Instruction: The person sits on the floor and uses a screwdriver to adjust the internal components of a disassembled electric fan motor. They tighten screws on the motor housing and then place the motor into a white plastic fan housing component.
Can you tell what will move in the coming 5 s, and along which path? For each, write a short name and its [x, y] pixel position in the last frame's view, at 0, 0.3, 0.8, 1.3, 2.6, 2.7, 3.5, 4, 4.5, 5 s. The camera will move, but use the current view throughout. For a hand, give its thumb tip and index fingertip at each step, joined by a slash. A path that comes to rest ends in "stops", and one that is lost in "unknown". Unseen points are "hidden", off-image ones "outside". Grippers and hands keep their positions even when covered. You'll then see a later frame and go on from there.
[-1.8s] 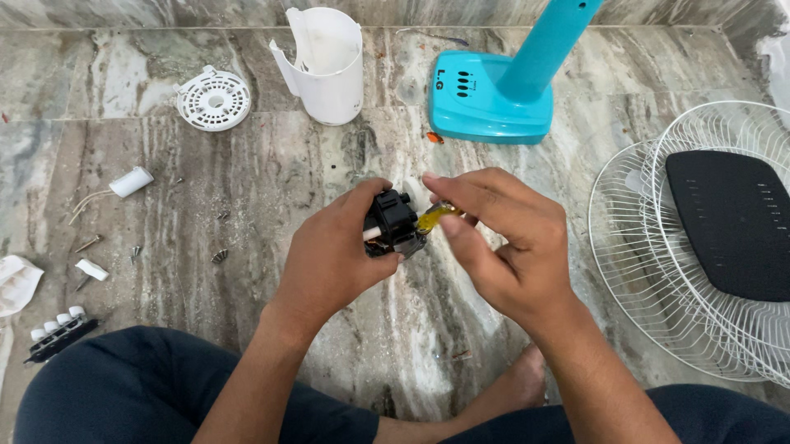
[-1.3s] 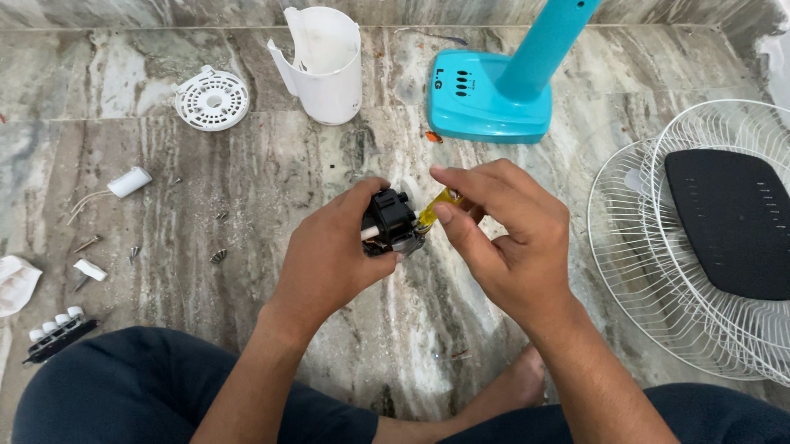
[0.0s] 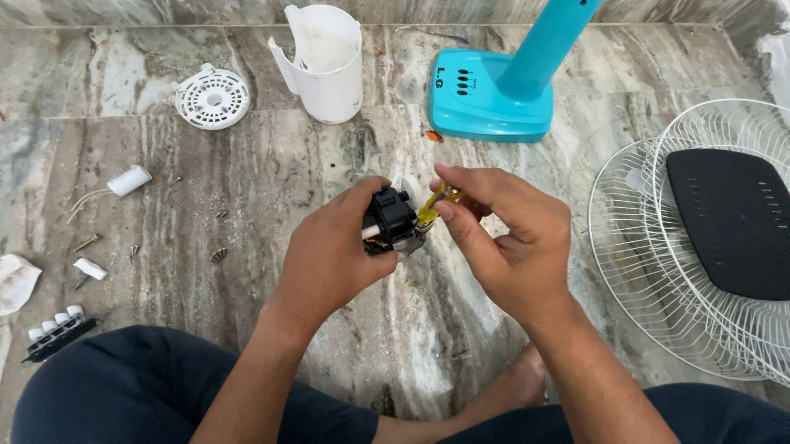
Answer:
right hand: [440, 204]/[440, 165] [454, 212]/[444, 175] [436, 214]/[446, 180] [443, 211]/[442, 174] [440, 201]/[444, 163] [437, 201]/[441, 163] [432, 206]/[441, 175] [442, 209]/[420, 192] [444, 202]/[432, 176] [431, 215]/[434, 183]

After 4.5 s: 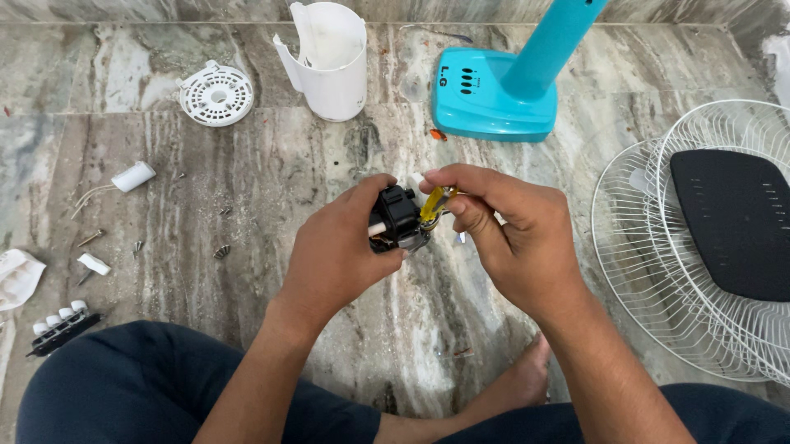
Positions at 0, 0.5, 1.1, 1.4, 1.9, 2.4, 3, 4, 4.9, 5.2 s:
right hand: [449, 200]/[437, 175] [436, 213]/[438, 181] [446, 207]/[432, 187] [439, 203]/[429, 176] [441, 206]/[437, 156] [433, 201]/[439, 165] [423, 209]/[427, 162] [434, 197]/[439, 170] [436, 200]/[432, 182] [433, 201]/[431, 179]

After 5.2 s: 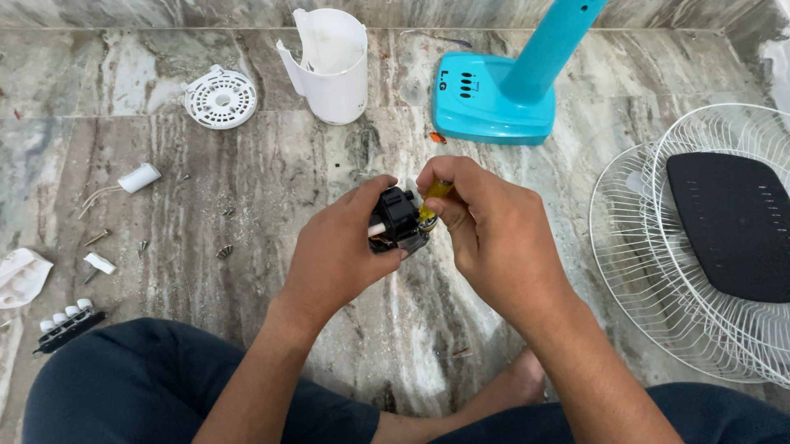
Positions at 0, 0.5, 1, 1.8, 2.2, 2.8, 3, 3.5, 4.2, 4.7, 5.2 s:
fan motor with black gearbox: [399, 222] [399, 221] [396, 224] [400, 224] [403, 224] [399, 222] [399, 222] [399, 222] [403, 233] [410, 237] [410, 222]
yellow-handled screwdriver: [433, 200] [437, 195] [442, 200] [437, 201] [435, 201] [430, 200] [433, 197] [438, 197] [490, 183] [458, 229] [458, 223]
left hand: [402, 253]/[390, 180] [403, 249]/[390, 180] [396, 256]/[390, 183] [399, 257]/[393, 183] [400, 257]/[396, 183] [401, 254]/[390, 182] [400, 253]/[391, 181] [400, 252]/[391, 180] [397, 265]/[401, 201] [403, 268]/[413, 198] [398, 228]/[389, 194]
right hand: [432, 202]/[430, 180] [433, 196]/[433, 172] [444, 202]/[431, 172] [437, 206]/[428, 180] [429, 210]/[428, 177] [419, 207]/[427, 173] [422, 201]/[430, 170] [434, 207]/[427, 164] [506, 167]/[513, 153] [431, 260]/[421, 203] [408, 247]/[433, 211]

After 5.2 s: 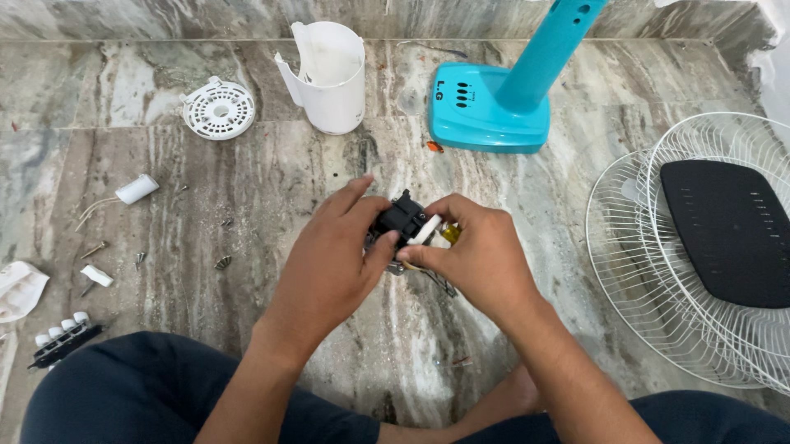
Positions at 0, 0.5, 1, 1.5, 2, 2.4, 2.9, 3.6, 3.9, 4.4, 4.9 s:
yellow-handled screwdriver: [452, 232] [455, 237] [430, 247] [483, 201] [461, 203] [464, 207] [464, 210] [459, 212] [461, 214] [453, 200] [456, 191]
left hand: [393, 238]/[384, 204] [387, 240]/[397, 202] [403, 231]/[393, 190] [393, 225]/[396, 183] [394, 229]/[402, 192] [400, 235]/[408, 193] [407, 241]/[411, 193] [405, 241]/[410, 197] [403, 241]/[410, 196] stops
right hand: [403, 256]/[427, 220] [431, 249]/[425, 238] [409, 259]/[412, 255] [470, 198]/[488, 174] [448, 205]/[468, 188] [459, 210]/[471, 186] [460, 217]/[468, 192] [454, 220]/[462, 201] [458, 221]/[466, 201] [439, 209]/[452, 192] [438, 199]/[456, 180]

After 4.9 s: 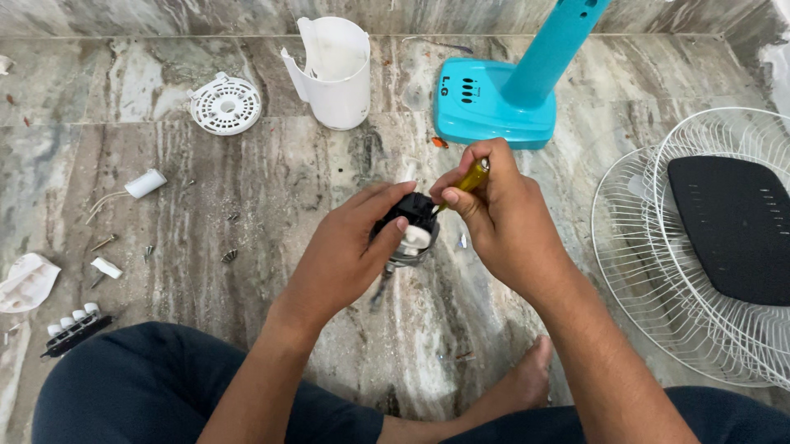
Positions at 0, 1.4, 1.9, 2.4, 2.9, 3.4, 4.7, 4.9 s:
fan motor with black gearbox: [413, 229] [401, 238] [397, 235] [400, 234] [399, 231] [398, 227] [387, 229] [386, 230]
yellow-handled screwdriver: [464, 185] [445, 198] [447, 198] [443, 198] [445, 193] [445, 190] [434, 205] [432, 206]
left hand: [408, 220]/[412, 187] [410, 275]/[405, 205] [409, 265]/[397, 194] [412, 265]/[402, 198] [416, 260]/[401, 198] [415, 252]/[393, 192] [401, 256]/[384, 193] [402, 256]/[385, 194]
right hand: [446, 193]/[464, 174] [416, 218]/[442, 171] [444, 206]/[435, 178] [437, 202]/[433, 177] [440, 194]/[436, 172] [441, 190]/[441, 166] [419, 222]/[419, 170] [425, 221]/[411, 161]

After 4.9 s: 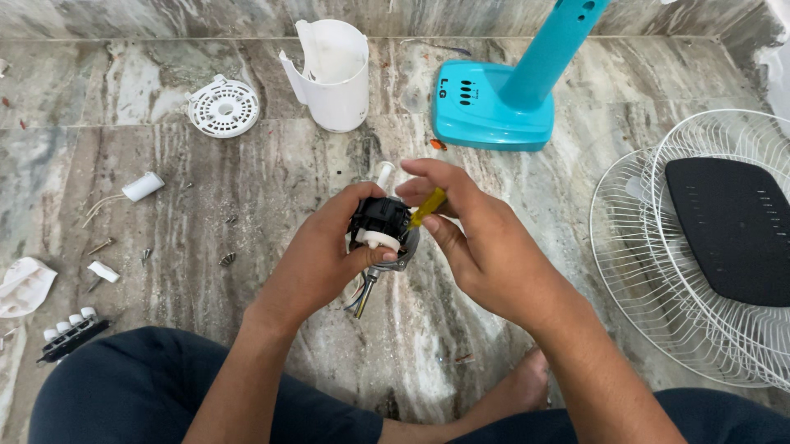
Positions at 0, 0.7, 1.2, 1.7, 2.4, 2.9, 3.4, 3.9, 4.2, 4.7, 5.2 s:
fan motor with black gearbox: [383, 232] [385, 230] [389, 230] [390, 229] [381, 226] [379, 228] [387, 251] [403, 270] [405, 275] [408, 274] [413, 279]
yellow-handled screwdriver: [427, 207] [421, 210] [426, 207] [425, 205] [451, 197] [441, 237] [437, 227] [441, 235] [438, 238] [448, 221] [431, 214]
left hand: [399, 258]/[381, 196] [403, 255]/[384, 193] [412, 257]/[394, 199] [413, 255]/[394, 197] [400, 246]/[370, 191] [400, 231]/[358, 189] [397, 233]/[365, 210] [405, 250]/[384, 231] [409, 262]/[385, 238] [402, 254]/[404, 225] [402, 252]/[407, 225]
right hand: [421, 222]/[407, 163] [414, 220]/[408, 180] [402, 224]/[419, 192] [403, 216]/[419, 187] [432, 190]/[449, 176] [430, 226]/[429, 207] [418, 220]/[432, 206] [416, 235]/[431, 219] [414, 237]/[431, 223] [438, 227]/[445, 198] [426, 219]/[441, 196]

